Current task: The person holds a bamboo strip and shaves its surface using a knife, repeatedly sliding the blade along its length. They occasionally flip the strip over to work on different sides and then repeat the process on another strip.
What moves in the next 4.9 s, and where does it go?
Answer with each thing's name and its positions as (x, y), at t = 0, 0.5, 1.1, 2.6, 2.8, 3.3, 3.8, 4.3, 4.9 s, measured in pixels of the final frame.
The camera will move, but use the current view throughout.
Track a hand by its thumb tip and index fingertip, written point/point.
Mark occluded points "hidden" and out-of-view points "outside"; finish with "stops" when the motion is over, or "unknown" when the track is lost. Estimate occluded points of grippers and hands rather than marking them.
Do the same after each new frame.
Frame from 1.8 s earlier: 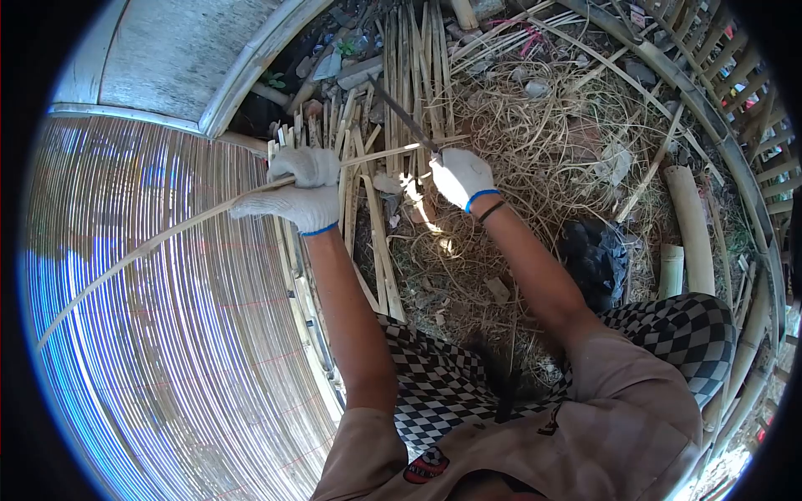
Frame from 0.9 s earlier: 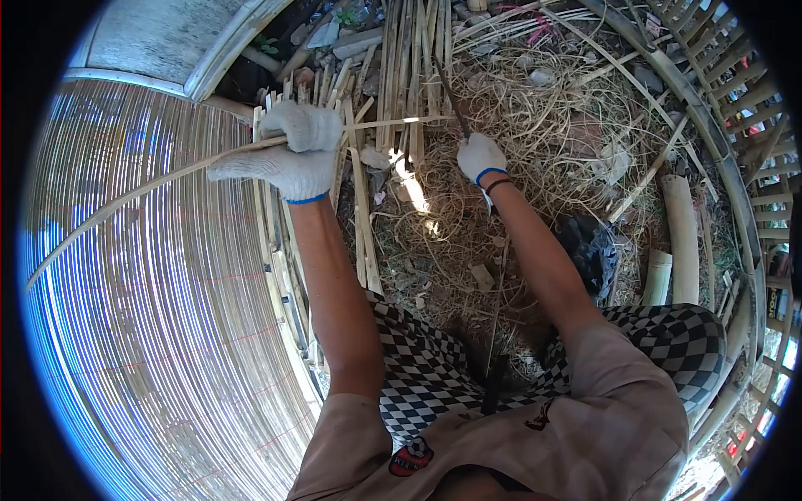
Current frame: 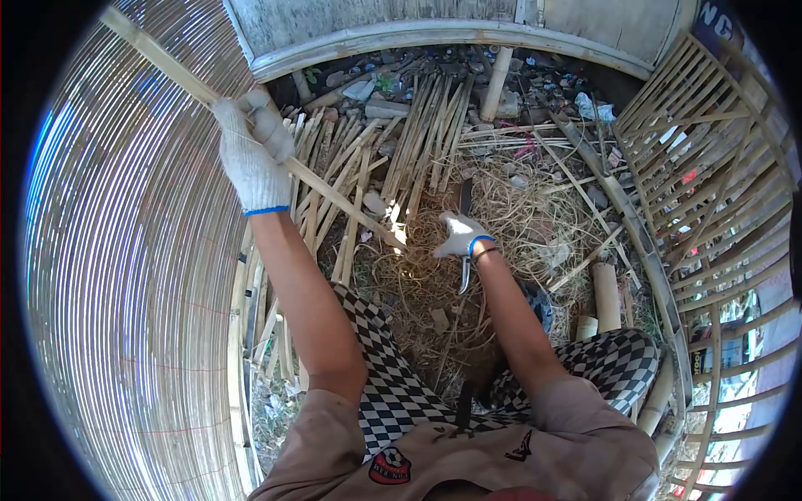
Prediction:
long bamboo strip: (257, 134) (342, 96) (383, 177) (407, 196) (398, 176) (347, 118) (307, 129) (307, 133) (303, 167)
long dark-bladed knife: (466, 225) (454, 249) (454, 249) (454, 249) (454, 249) (458, 245) (461, 240) (443, 189) (421, 182)
left hand: (219, 103)/(267, 101) (305, 92)/(335, 98) (394, 170)/(398, 169) (398, 173)/(413, 178) (367, 154)/(390, 151) (357, 108)/(370, 123) (371, 132)/(386, 153) (381, 145)/(394, 164) (371, 155)/(382, 173)
right hand: (438, 255)/(448, 218) (463, 294)/(470, 289) (522, 286)/(525, 292) (497, 280)/(489, 286) (527, 264)/(522, 278) (453, 270)/(463, 270) (456, 263)/(462, 269) (440, 234)/(448, 226) (429, 225)/(435, 214)

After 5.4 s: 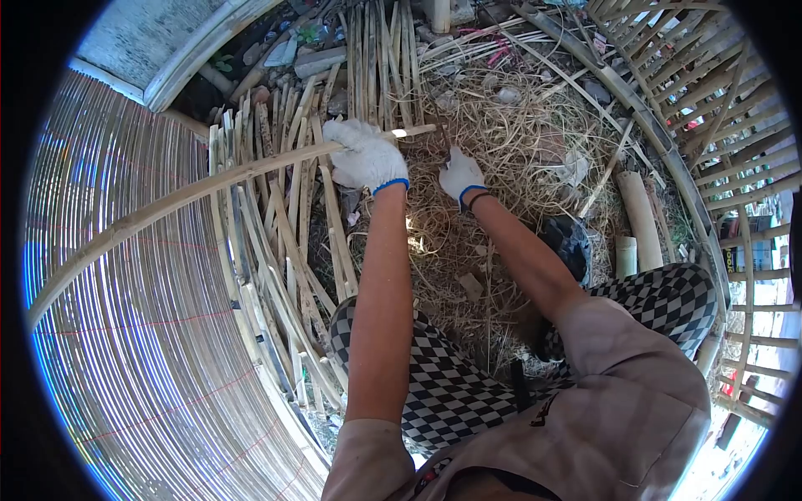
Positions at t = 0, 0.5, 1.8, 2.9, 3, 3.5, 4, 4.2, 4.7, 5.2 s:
long bamboo strip: (238, 173) (232, 176) (311, 168) hidden hidden hidden hidden hidden hidden hidden
long dark-bladed knife: (445, 138) (442, 150) (460, 174) stops
long bamboo strip: hidden hidden hidden hidden hidden hidden hidden hidden (293, 278) (290, 250)
left hand: (323, 120)/(352, 137) (313, 131)/(345, 134) (295, 144)/(312, 142) (237, 163)/(256, 150) (192, 218)/(205, 204) (305, 336)/(297, 346) (306, 330)/(302, 330) (298, 327)/(295, 327) (275, 335)/(272, 346) (276, 355)/(275, 359)
right hand: (444, 172)/(451, 160) (441, 173)/(447, 161) (509, 260)/(519, 272) (415, 196)/(421, 195) (465, 222)/(469, 212) (612, 152)/(603, 140) (612, 178)/(602, 160) (623, 200)/(614, 180) (624, 201)/(614, 180) (627, 194)/(623, 172)

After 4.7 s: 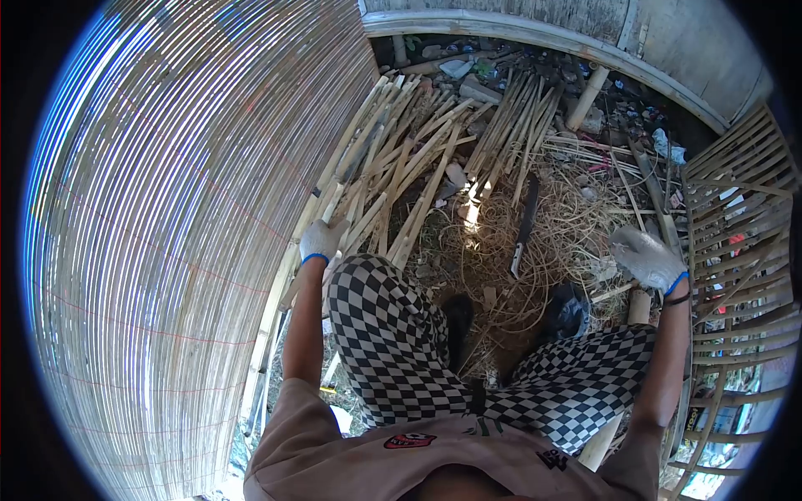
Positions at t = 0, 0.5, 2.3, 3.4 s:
long bamboo strip: (382, 200) (405, 176) hidden outside

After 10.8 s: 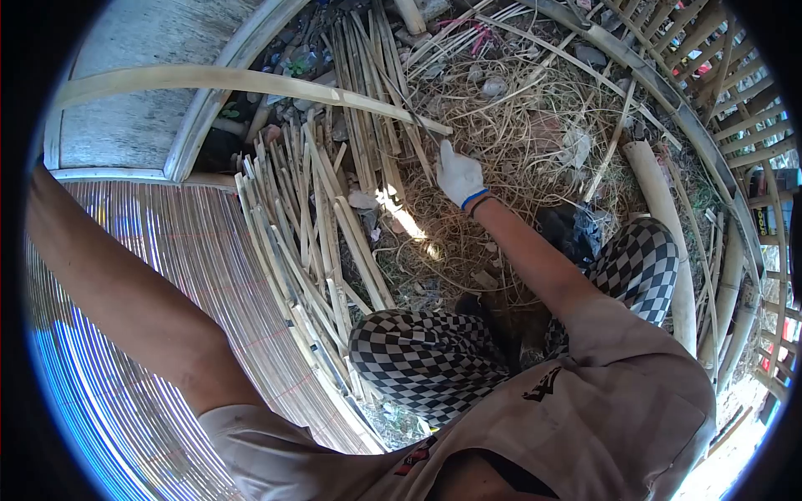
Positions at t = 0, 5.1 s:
long dark-bladed knife: (420, 125) (250, 79)
long bamboo strip: (257, 81) (138, 86)
right hand: (447, 164)/(454, 152) (301, 117)/(308, 94)

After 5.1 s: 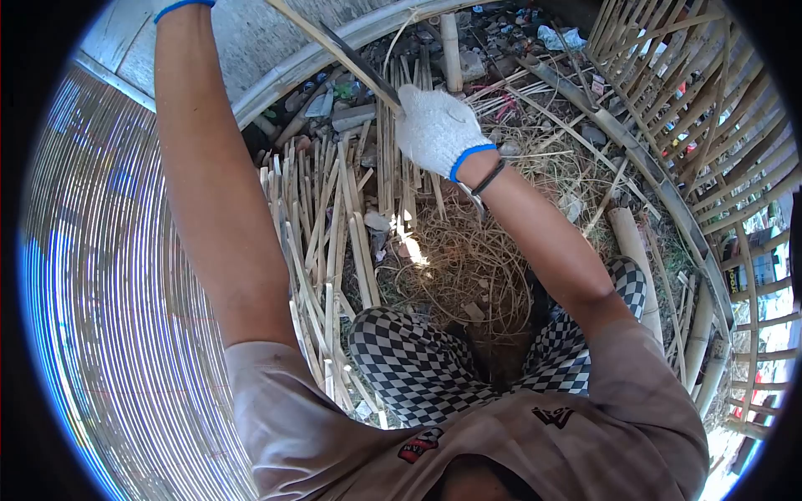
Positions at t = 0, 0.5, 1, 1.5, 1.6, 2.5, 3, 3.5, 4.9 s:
long dark-bladed knife: (373, 76) (367, 118) (389, 138) (376, 116) (419, 149) (444, 163) (458, 182) (467, 180) (434, 122)
long bamboo strip: (313, 31) (313, 90) (306, 100) (317, 93) (315, 97) (339, 88) (346, 88) (353, 78) (363, 30)
right hand: (400, 116)/(407, 104) (408, 175)/(416, 160) (404, 164)/(409, 155) (410, 173)/(417, 156) (417, 175)/(422, 159) (454, 188)/(461, 182) (465, 200)/(470, 198) (469, 206)/(471, 205) (445, 164)/(448, 160)

